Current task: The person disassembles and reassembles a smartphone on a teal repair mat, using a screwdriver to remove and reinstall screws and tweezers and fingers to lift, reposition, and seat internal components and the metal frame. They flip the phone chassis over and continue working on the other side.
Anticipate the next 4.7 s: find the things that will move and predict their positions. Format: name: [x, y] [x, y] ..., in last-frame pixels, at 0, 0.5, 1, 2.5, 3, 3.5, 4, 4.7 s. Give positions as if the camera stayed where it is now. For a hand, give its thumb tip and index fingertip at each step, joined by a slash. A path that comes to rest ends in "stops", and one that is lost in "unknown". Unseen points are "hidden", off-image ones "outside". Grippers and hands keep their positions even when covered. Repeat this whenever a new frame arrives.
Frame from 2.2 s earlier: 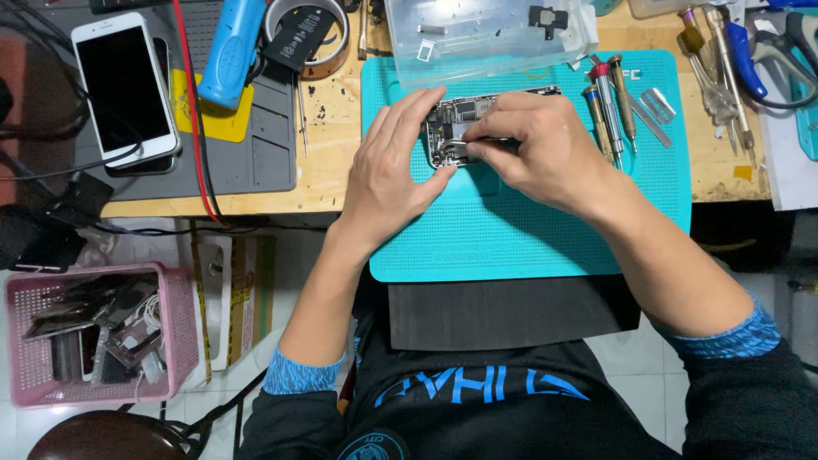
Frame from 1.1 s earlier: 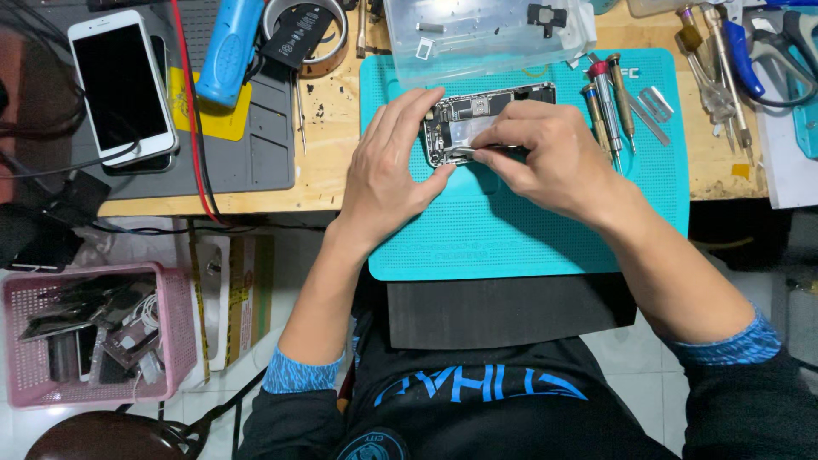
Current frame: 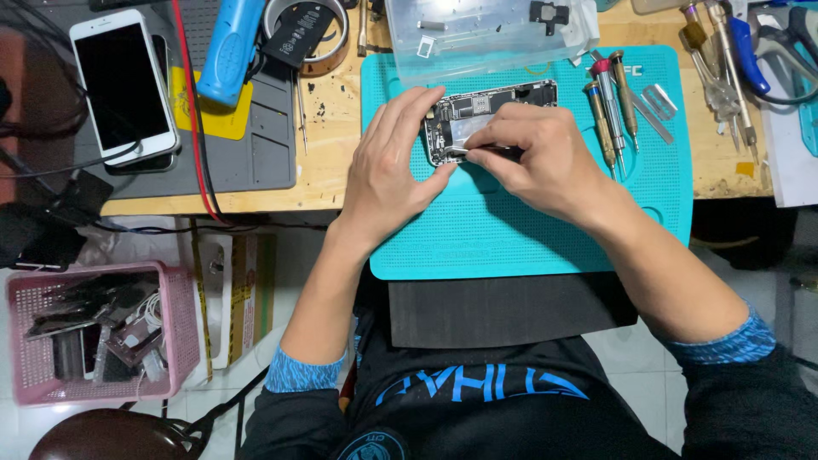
curved metal tweezers: [486, 149] [551, 99] [533, 28] hidden [660, 100] stops
brass precision screwdriver: [625, 95] hidden hidden [603, 58] [493, 106] [517, 107] [472, 129] [442, 143]
right hand: [474, 155]/[473, 142] [531, 104]/[531, 93] [531, 32]/[534, 19] [595, 69]/[599, 63] [490, 116]/[489, 100] [495, 125]/[522, 88] [454, 143]/[469, 79] [443, 156]/[428, 118]

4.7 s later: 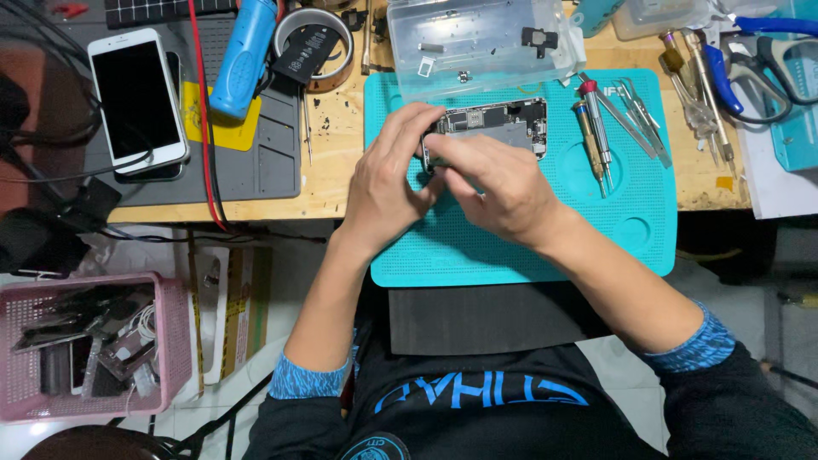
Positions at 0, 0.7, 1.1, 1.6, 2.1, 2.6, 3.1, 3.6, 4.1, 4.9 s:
brass precision screwdriver: [441, 156] [431, 154] [428, 142] [424, 138] [424, 140] [425, 138] [436, 139] [434, 141] [433, 140] [452, 128]
right hand: [441, 169]/[428, 132] [424, 163]/[398, 122] [432, 155]/[408, 104] [428, 160]/[402, 109] [426, 163]/[402, 109] [427, 163]/[405, 101] [432, 158]/[411, 96] [430, 156]/[410, 93] [434, 157]/[412, 100] [445, 152]/[449, 71]

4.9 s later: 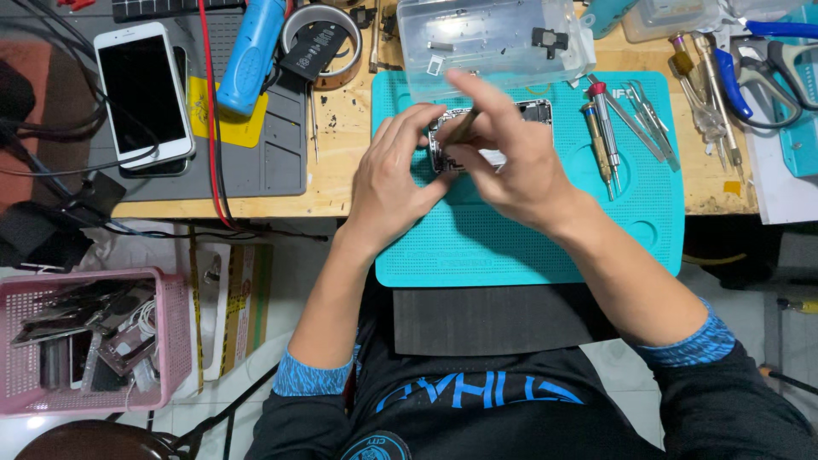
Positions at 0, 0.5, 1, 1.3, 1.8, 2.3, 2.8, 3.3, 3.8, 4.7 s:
opened smartphone chassis: [489, 135] [490, 141] [490, 142] [493, 144] [490, 144] [465, 152] [450, 137] [448, 134] [441, 165] [453, 157]
curved metal tweezers: [653, 119] [653, 119] [653, 119] [653, 119] [653, 119] [653, 119] [653, 119] [643, 116] [652, 104] [535, 170]
brass precision screwdriver: [460, 128] [506, 23] [507, 42] [594, 70] [586, 78] [587, 72] [523, 128] [532, 124] stops
left hand: [450, 177]/[438, 109] [454, 177]/[443, 111] [453, 178]/[442, 112] [450, 181]/[447, 117] [453, 184]/[442, 114] [440, 190]/[415, 112] [457, 177]/[420, 96] [422, 128]/[429, 94] [440, 140]/[445, 128] [471, 192]/[465, 110]
right hand: [451, 152]/[457, 71] [498, 13]/[493, 6] [520, 13]/[502, 25] [581, 67]/[593, 56] [575, 75]/[588, 65] [576, 80]/[577, 73] [519, 138]/[527, 124] [644, 107]/[653, 95] [635, 111]/[643, 100] [533, 180]/[534, 165]

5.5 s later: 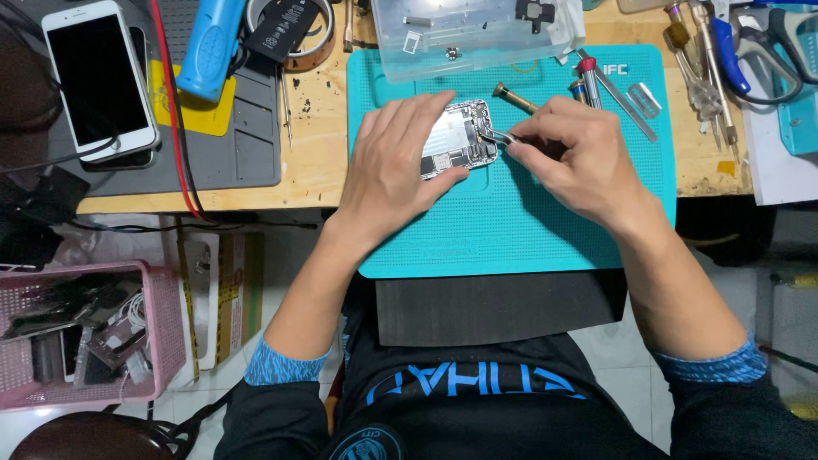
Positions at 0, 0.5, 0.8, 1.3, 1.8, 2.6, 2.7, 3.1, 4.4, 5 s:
opened smartphone chassis: [441, 139] [440, 141] [440, 140] [440, 142] [441, 141] [440, 142] [440, 141] [440, 141] [426, 143] [423, 143]
curved metal tweezers: [514, 141] [513, 139] [516, 133] [516, 131] [509, 133] [511, 129] [513, 128] [504, 132] [552, 122] [578, 125]
left hand: [462, 177]/[447, 92] [462, 176]/[446, 94] [462, 177]/[446, 96] [463, 177]/[447, 97] [465, 176]/[446, 96] [463, 175]/[444, 97] [464, 176]/[445, 97] [464, 175]/[445, 98] [488, 170]/[484, 138] [490, 163]/[464, 139]
right hand: [514, 149]/[517, 134] [510, 146]/[511, 132] [514, 140]/[514, 127] [515, 135]/[515, 122] [511, 136]/[512, 124] [513, 134]/[514, 118] [513, 133]/[513, 117] [504, 136]/[504, 118] [533, 123]/[538, 113] [537, 121]/[542, 110]

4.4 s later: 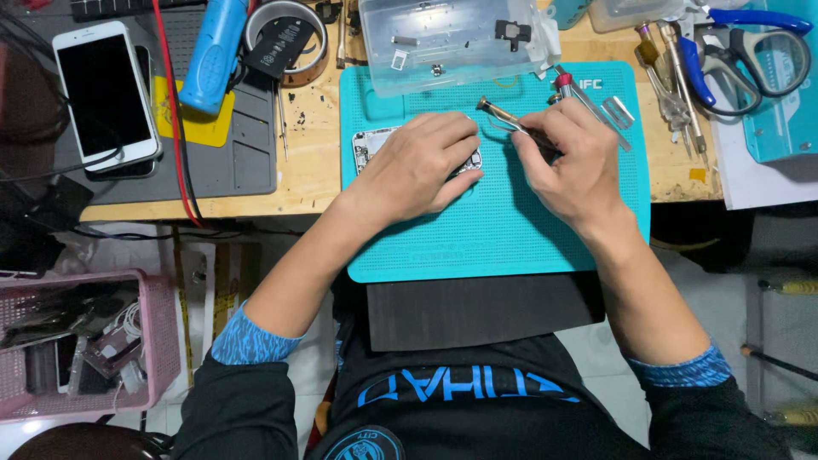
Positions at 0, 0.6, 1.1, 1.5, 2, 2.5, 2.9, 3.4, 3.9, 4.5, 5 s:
opened smartphone chassis: [417, 153] [414, 153] [415, 152] [415, 151] [414, 150] [413, 150] [414, 150] [414, 148] [422, 150] [449, 140] [456, 127]
curved metal tweezers: [527, 132] [541, 134] [529, 133] [517, 128] [521, 129] [518, 133] [512, 131] [513, 132] [524, 121] [574, 105] [531, 119]
left hand: [477, 179]/[472, 148] [478, 172]/[453, 150] [475, 172]/[459, 140] [474, 171]/[460, 139] [469, 167]/[457, 140] [469, 164]/[457, 140] [468, 163]/[455, 139] [469, 165]/[455, 138] [433, 187]/[426, 112] [457, 179]/[441, 100] [447, 117]/[437, 72]
right hand: [518, 134]/[523, 125] [522, 132]/[527, 122] [518, 135]/[522, 123] [505, 133]/[509, 119] [509, 132]/[512, 119] [506, 135]/[510, 122] [499, 134]/[503, 121] [501, 134]/[505, 121] [515, 123]/[514, 108] [540, 111]/[531, 105] [491, 137]/[487, 130]

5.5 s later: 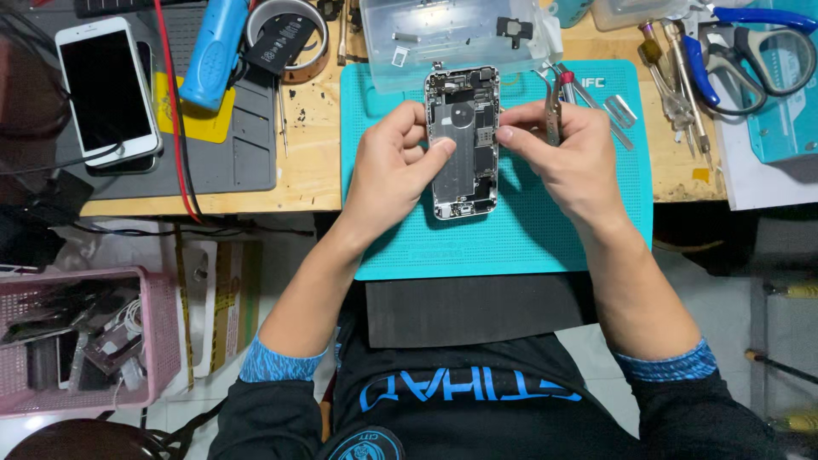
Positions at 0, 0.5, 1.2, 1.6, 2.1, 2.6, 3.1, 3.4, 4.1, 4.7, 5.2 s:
opened smartphone chassis: [463, 143] [473, 156] [471, 162] [465, 163] [475, 180] [501, 185] [485, 170] stops
curved metal tweezers: [553, 109] [573, 109] [576, 109] [543, 98] [534, 122] [528, 136] [488, 155] [480, 154] [475, 153] [474, 152] [519, 49]
left hand: [449, 145]/[444, 130] [458, 157]/[450, 145] [458, 164]/[441, 158] [452, 164]/[443, 152] [459, 184]/[461, 130] [449, 172]/[462, 129] [448, 177]/[447, 112] [459, 203]/[448, 110] [460, 198]/[451, 118] stops
right hand: [505, 133]/[503, 121] [520, 142]/[521, 136] [531, 125]/[525, 112] [539, 115]/[532, 83] [506, 142]/[506, 132] [510, 143]/[504, 132] [492, 164]/[480, 122] [482, 167]/[472, 129] [484, 164]/[468, 135] [494, 158]/[473, 135] [534, 67]/[519, 51]

